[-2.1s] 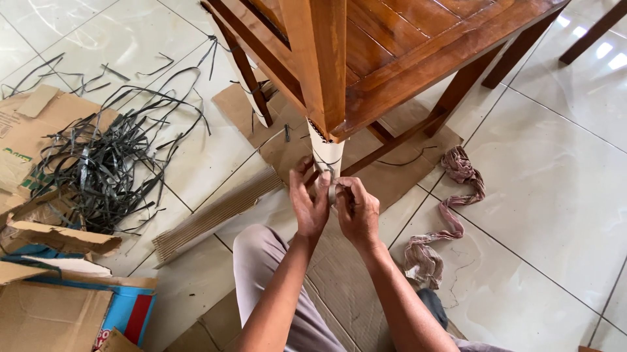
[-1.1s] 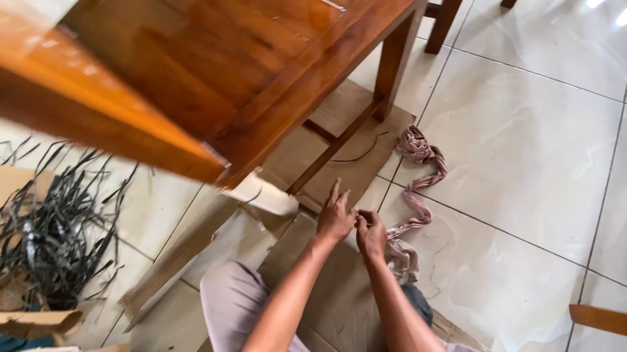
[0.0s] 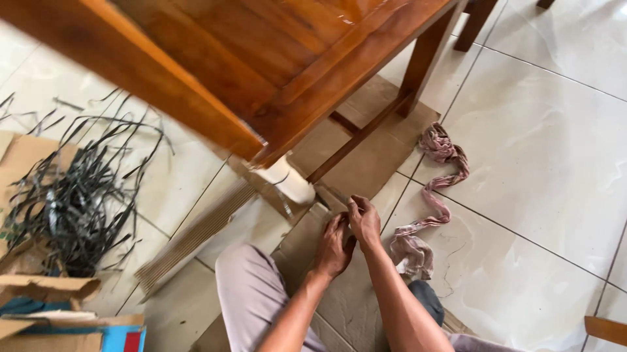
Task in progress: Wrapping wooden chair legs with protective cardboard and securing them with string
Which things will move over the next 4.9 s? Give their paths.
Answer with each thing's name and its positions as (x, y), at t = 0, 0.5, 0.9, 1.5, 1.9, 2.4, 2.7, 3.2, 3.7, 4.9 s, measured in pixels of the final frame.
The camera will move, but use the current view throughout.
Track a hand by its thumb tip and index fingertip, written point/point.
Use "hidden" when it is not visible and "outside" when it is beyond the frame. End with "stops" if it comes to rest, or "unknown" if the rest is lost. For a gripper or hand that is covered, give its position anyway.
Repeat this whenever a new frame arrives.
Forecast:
short black string: (348, 210) (340, 176) (302, 198) (300, 195) (301, 192) (293, 196) (299, 202) stops
left hand: (357, 236)/(351, 219) (296, 211)/(276, 198) (296, 199)/(277, 176) (277, 162)/(286, 166) (274, 167)/(282, 170) (273, 192)/(276, 191) (279, 206)/(282, 211) (289, 214)/(292, 214) (294, 216)/(296, 217) (292, 214)/(290, 210)
right hand: (350, 200)/(352, 197) (335, 191)/(334, 185) (294, 202)/(295, 184) (277, 202)/(292, 197) (280, 201)/(295, 196) (285, 204)/(295, 180) (301, 208)/(300, 199) (295, 225)/(293, 222) (294, 230)/(292, 228) (290, 214)/(292, 215)

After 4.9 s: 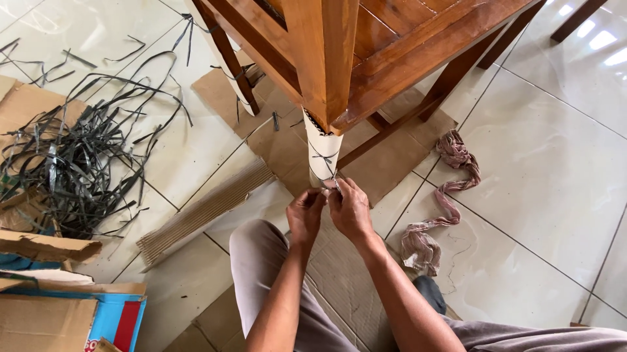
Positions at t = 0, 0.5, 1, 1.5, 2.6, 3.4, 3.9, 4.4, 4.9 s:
left hand: (326, 195)/(325, 191) (320, 187)/(322, 187) (320, 182)/(322, 185) (318, 187)/(317, 184) (318, 187)/(319, 187) (318, 182)/(322, 184) (313, 180)/(316, 183) (311, 184)/(314, 187) (324, 189)/(327, 193)
right hand: (328, 194)/(330, 194) (328, 195)/(324, 189) (330, 190)/(327, 187) (328, 191)/(323, 186) (331, 199)/(331, 196) (337, 182)/(333, 181) (336, 181)/(331, 182) (338, 183)/(333, 178) (338, 185)/(336, 180)

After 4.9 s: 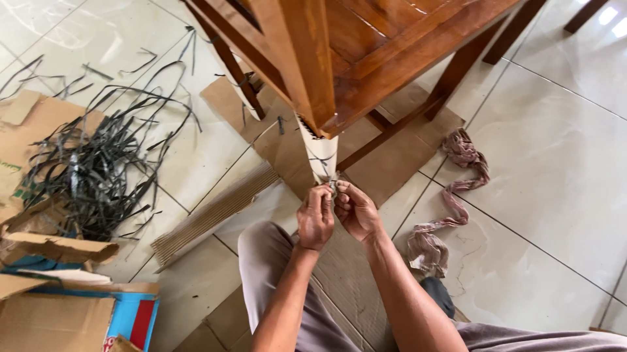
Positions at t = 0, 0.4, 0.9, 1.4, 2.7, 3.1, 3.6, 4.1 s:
right hand: (343, 187)/(340, 182) (335, 192)/(334, 183) (334, 193)/(334, 186) (333, 192)/(331, 184) (330, 192)/(339, 181) (335, 197)/(342, 184) stops

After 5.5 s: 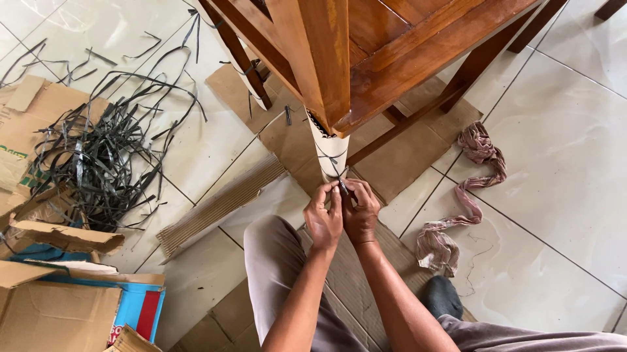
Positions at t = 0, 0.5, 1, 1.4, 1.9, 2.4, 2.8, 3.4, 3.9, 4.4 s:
left hand: (334, 190)/(339, 183) (331, 195)/(339, 188) (327, 195)/(329, 186) (336, 188)/(336, 183) (330, 180)/(332, 176) (329, 176)/(332, 173) (329, 176)/(330, 173) (328, 175)/(329, 174) (336, 183)/(336, 185) (336, 183)/(338, 183)
right hand: (344, 188)/(342, 186) (343, 187)/(340, 185) (337, 186)/(340, 184) (341, 184)/(342, 182) (339, 178)/(337, 175) (337, 179)/(337, 173) (338, 181)/(338, 176) (349, 183)/(347, 182) (346, 189)/(347, 190) (343, 191)/(344, 192)

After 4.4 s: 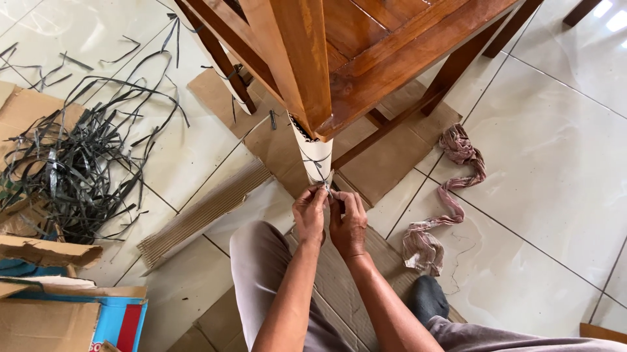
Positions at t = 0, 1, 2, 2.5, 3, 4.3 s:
varnished wooden chair: (360, 49) (360, 49) (329, 19) (337, 26) (348, 34) (370, 28)
short black string: (326, 187) (287, 174) stops
left hand: (326, 189)/(328, 189) (320, 182)/(300, 171) (304, 160)/(278, 146) (298, 179)/(286, 165) (287, 178)/(273, 166) (283, 224)/(285, 224)
right hand: (332, 198)/(333, 198) (350, 184)/(351, 175) (344, 149)/(344, 127) (349, 143)/(351, 126) (346, 162)/(347, 143) (336, 203)/(347, 166)

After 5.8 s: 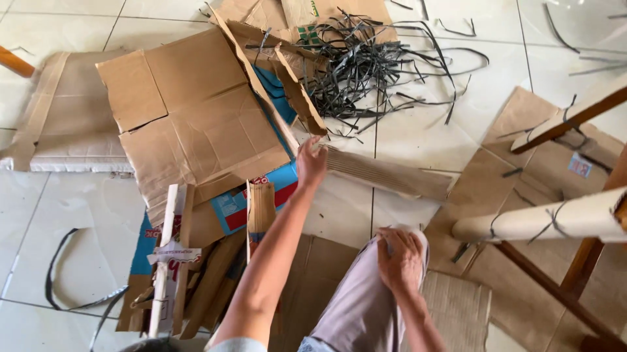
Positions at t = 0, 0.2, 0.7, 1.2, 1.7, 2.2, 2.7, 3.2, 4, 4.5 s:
folded brown cardboard strip: (300, 93) (297, 92) (358, 154) (478, 237) (481, 273) (488, 289) (519, 350) (548, 332) (583, 338) (579, 335)
left hand: (325, 148)/(320, 138) (325, 142)/(315, 133) (358, 212)/(369, 209) (450, 299)/(450, 292) (490, 263)/(487, 271) (516, 292)/(506, 302) (535, 345)/(527, 348) (520, 345)/(521, 335) (555, 337)/(565, 335) (549, 332)/(562, 327)
right hand: (381, 240)/(379, 232) (373, 237)/(372, 228) (389, 224)/(386, 214) (481, 259)/(476, 233) (511, 287)/(487, 285) (517, 309)/(493, 311) (603, 322)/(613, 321) (608, 320)/(602, 319) outside outside

